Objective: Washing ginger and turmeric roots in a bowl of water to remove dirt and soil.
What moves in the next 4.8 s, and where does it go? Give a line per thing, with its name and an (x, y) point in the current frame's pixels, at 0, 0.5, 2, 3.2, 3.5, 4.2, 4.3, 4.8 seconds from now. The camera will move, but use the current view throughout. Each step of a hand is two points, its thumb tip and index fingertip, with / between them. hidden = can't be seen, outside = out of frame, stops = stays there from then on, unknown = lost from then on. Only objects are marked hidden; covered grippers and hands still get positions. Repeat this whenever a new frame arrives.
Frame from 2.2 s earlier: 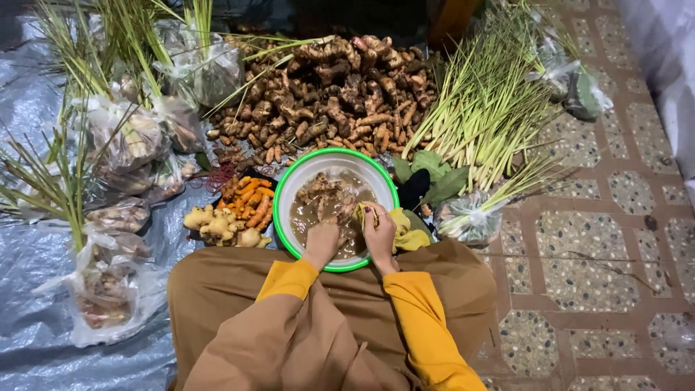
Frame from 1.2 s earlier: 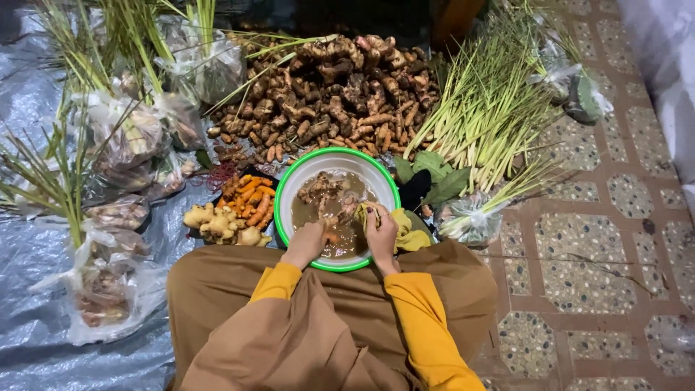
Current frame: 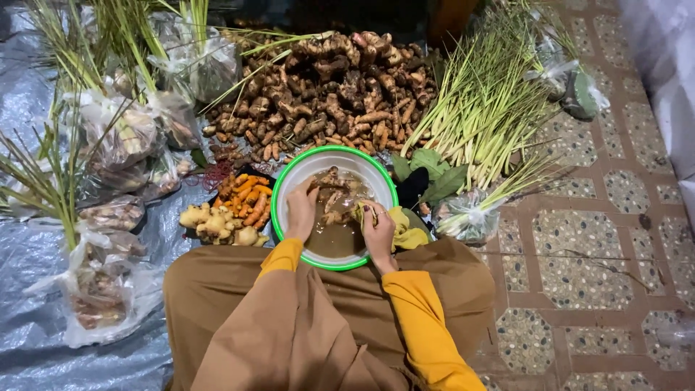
left hand: (319, 189)/(317, 177) (334, 192)/(334, 176) (340, 221)/(337, 214) (348, 212)/(353, 213) (349, 216)/(350, 228) (347, 232)/(346, 232) (349, 229)/(346, 233) (353, 240)/(350, 237)

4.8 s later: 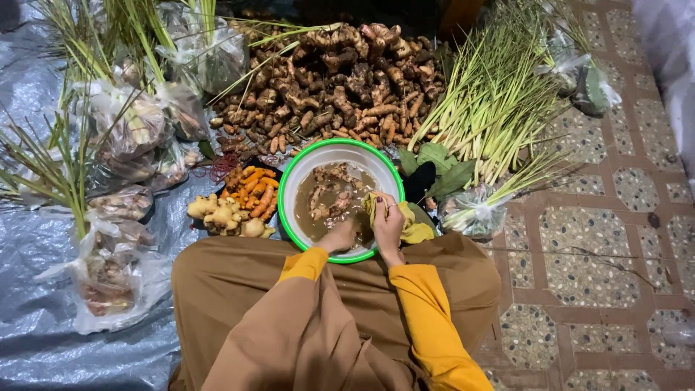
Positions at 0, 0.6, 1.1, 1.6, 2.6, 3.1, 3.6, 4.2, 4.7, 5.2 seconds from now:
yellow cloth: (405, 223) (405, 221) (399, 219) (405, 222) (400, 227) (401, 225) (395, 222) (368, 239) (360, 234) (363, 225)
orange turmeric root: hidden (353, 222) (344, 219) (345, 217) (346, 213) (344, 210) (333, 209) (347, 215) (339, 195) (330, 198)
left hand: (357, 234)/(355, 231) (358, 227)/(359, 220) (338, 206)/(346, 201) (349, 211)/(346, 222) (342, 204)/(338, 216) (342, 204)/(338, 207) (327, 200)/(333, 212) (342, 206)/(344, 208) (329, 201)/(339, 211) (319, 196)/(329, 194)
right hand: (379, 201)/(372, 193) (379, 200)/(372, 192) (353, 214)/(345, 201) (362, 197)/(365, 212) (354, 204)/(355, 217) (357, 199)/(359, 217) (336, 214)/(343, 203) (356, 204)/(355, 213) (356, 208)/(356, 216) (377, 194)/(370, 195)

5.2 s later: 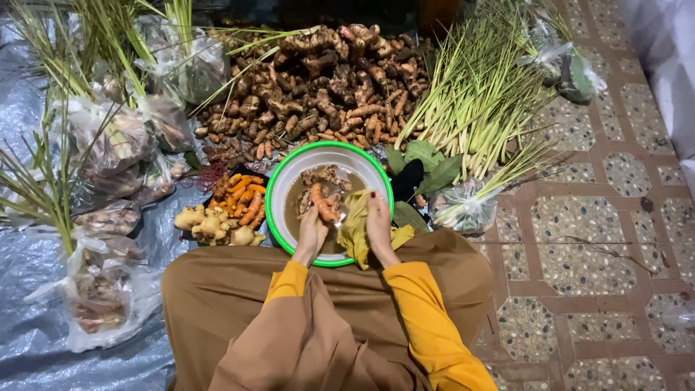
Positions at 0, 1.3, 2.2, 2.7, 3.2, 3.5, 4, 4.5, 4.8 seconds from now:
yellow cloth: (357, 228) (358, 245) (358, 243) (349, 240) (350, 242) (358, 239) (353, 247) (355, 242) (354, 214)
orange turmeric root: (323, 203) (339, 223) (340, 221) (337, 214) (341, 215) (323, 209) (342, 211) (322, 213) (327, 210)
left hand: (312, 201)/(321, 199) (341, 224)/(336, 236) (338, 218)/(334, 222) (334, 208)/(336, 220) (338, 209)/(337, 209) (328, 207)/(319, 202) (343, 211)/(335, 198) (313, 203)/(309, 195) (314, 205)/(332, 202)
right hand: (368, 196)/(362, 197) (350, 203)/(349, 224) (344, 207)/(344, 212) (350, 210)/(336, 201) (357, 202)/(348, 217) (332, 221)/(336, 209) (358, 204)/(347, 210) (352, 200)/(348, 208) (370, 202)/(360, 200)

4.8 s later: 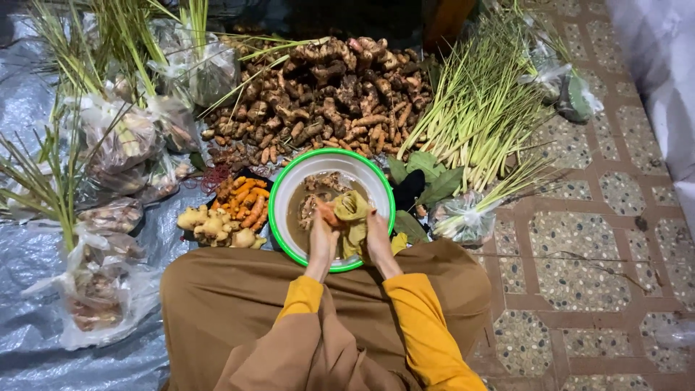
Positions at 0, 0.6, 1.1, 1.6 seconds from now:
yellow cloth: (353, 219) (356, 238) (355, 237) (353, 247)
orange turmeric root: (327, 214) (342, 215) (339, 212) (337, 218)
left hand: (314, 209)/(332, 206) (344, 218)/(339, 203) (344, 211)/(335, 203) (336, 223)/(338, 207)
right hand: (370, 208)/(360, 205) (349, 211)/(343, 216) (341, 220)/(345, 224) (354, 212)/(351, 223)

